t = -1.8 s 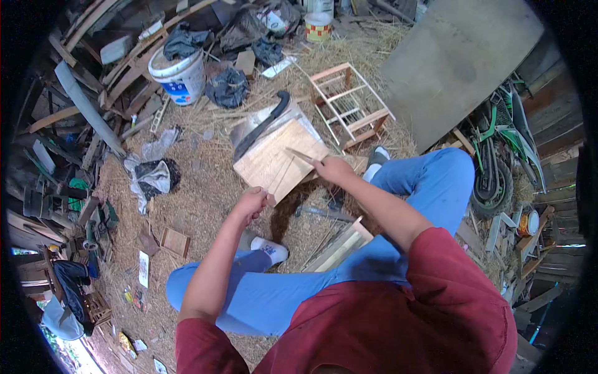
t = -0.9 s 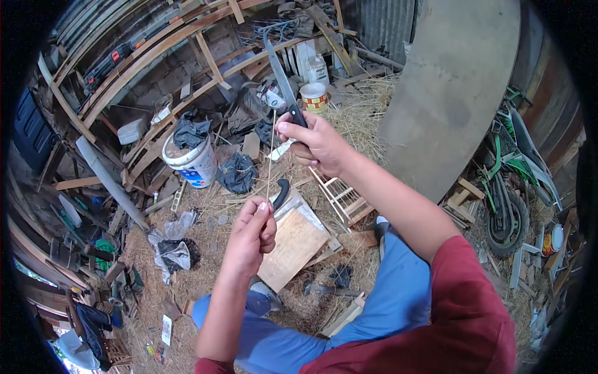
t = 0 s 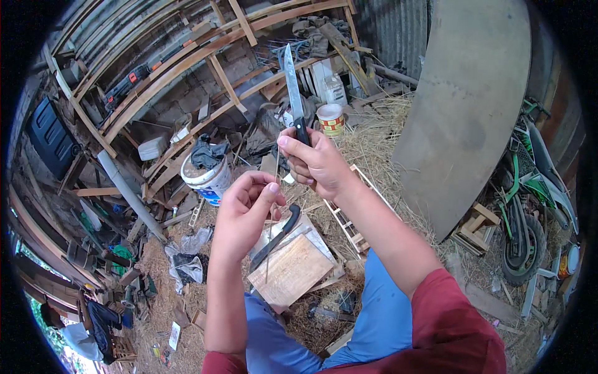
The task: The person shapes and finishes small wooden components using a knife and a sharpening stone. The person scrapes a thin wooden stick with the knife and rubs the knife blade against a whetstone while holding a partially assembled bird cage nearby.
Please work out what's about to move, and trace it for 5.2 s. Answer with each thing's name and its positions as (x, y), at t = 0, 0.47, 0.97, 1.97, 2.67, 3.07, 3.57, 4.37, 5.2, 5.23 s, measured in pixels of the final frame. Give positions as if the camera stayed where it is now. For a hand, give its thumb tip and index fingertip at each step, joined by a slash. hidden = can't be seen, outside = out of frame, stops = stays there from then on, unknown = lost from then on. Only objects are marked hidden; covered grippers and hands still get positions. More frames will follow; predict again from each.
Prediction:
black-handled knife: (297, 110) (300, 146) (262, 167) (237, 203) (243, 210) (250, 197) (256, 192) (261, 198) (260, 194) (260, 193)
thin wooden stick: (273, 217) (268, 176) (249, 205) hidden hidden hidden hidden hidden hidden hidden
left hand: (271, 183)/(277, 182) (268, 174)/(269, 173) (252, 192)/(255, 183) (219, 216)/(229, 216) (231, 222)/(234, 231) (239, 206)/(242, 217) (244, 203)/(252, 219) (251, 208)/(256, 219) (245, 205)/(253, 211) (246, 204)/(252, 211)
right hand: (282, 141)/(285, 141) (303, 132)/(297, 157) (273, 171)/(286, 176) (245, 211)/(260, 203) (252, 218)/(273, 205) (257, 205)/(281, 193) (264, 201)/(289, 188) stops

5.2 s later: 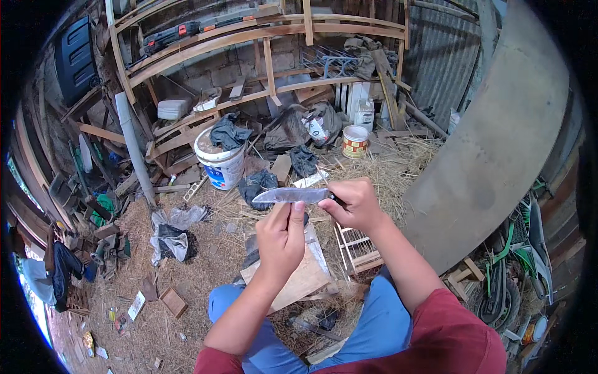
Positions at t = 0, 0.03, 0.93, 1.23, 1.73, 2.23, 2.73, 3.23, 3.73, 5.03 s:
left hand: (300, 202)/(301, 211) (301, 202)/(300, 210) (300, 200)/(299, 207) (298, 200)/(298, 202) (296, 199)/(297, 208) (295, 202)/(297, 204) (300, 204)/(300, 207) (297, 207)/(296, 213) (297, 201)/(297, 209) (287, 199)/(291, 203)

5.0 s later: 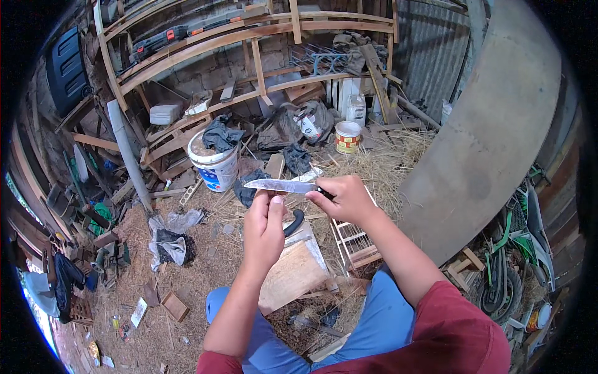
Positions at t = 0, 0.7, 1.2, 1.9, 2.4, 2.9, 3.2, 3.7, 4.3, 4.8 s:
black-handled knife: (298, 187) (296, 192) (299, 187) (300, 189) (302, 193) (319, 169) (302, 193) (306, 187) (311, 222) (316, 284)
thin wooden stick: hidden hidden hidden hidden (283, 191) (284, 188) (288, 186) (298, 223) (278, 263) (283, 297)
left hand: (278, 197)/(282, 201) (279, 195)/(279, 207) (281, 190)/(278, 206) (278, 193)/(282, 204) (283, 201)/(289, 204) (284, 199)/(291, 201) (285, 203)/(293, 207) (295, 233)/(303, 240) (263, 286)/(263, 286) (264, 308)/(262, 308)
right hand: (307, 196)/(325, 195) (304, 201)/(325, 197) (308, 198)/(329, 195) (309, 200)/(328, 196) (311, 201)/(329, 198) (322, 180)/(334, 187) (313, 198)/(326, 198) (302, 199)/(303, 208) (304, 230)/(311, 231) (317, 291)/(317, 296)

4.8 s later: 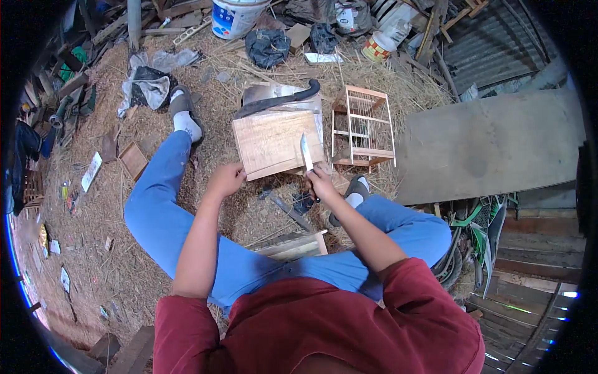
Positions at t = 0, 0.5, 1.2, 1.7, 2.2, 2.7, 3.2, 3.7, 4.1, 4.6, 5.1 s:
black-handled knife: (308, 163) (301, 165) (296, 162) (299, 161) (287, 166) (290, 164) (272, 168) (289, 160) stops
right hand: (307, 171)/(304, 177) (301, 171)/(300, 181) (293, 170)/(291, 179) (293, 170)/(293, 180) (290, 171)/(292, 182) (285, 172)/(285, 182) (278, 173)/(280, 182) (288, 167)/(288, 176) (291, 167)/(292, 177) stops

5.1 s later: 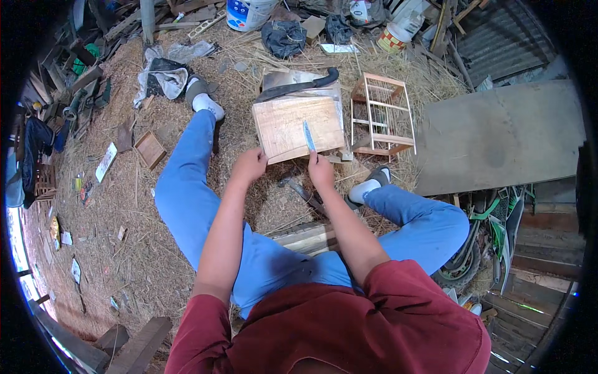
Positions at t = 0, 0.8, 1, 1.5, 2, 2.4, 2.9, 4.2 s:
black-handled knife: (311, 144) (320, 143) (302, 149) (315, 145) (287, 156) (297, 150) (288, 154) (310, 146)
right hand: (313, 150)/(313, 161) (317, 150)/(317, 160) (308, 154)/(308, 164) (313, 152)/(311, 162) (296, 160)/(297, 171) (302, 157)/(303, 167) (298, 159)/(298, 169) (305, 159)/(309, 167)

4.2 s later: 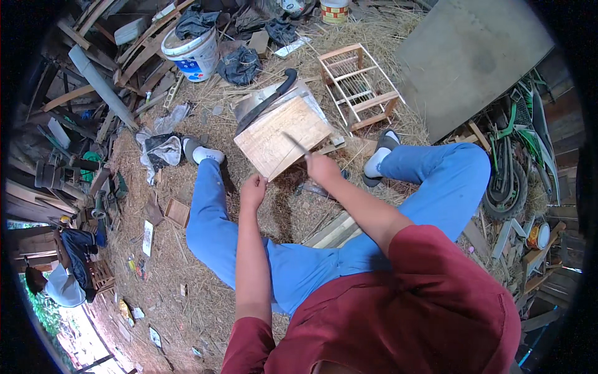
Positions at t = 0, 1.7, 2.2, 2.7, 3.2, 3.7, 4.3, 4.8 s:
black-handled knife: (302, 149) (297, 156) (301, 157) (298, 164) (292, 167) (298, 162) (304, 156) (301, 157)

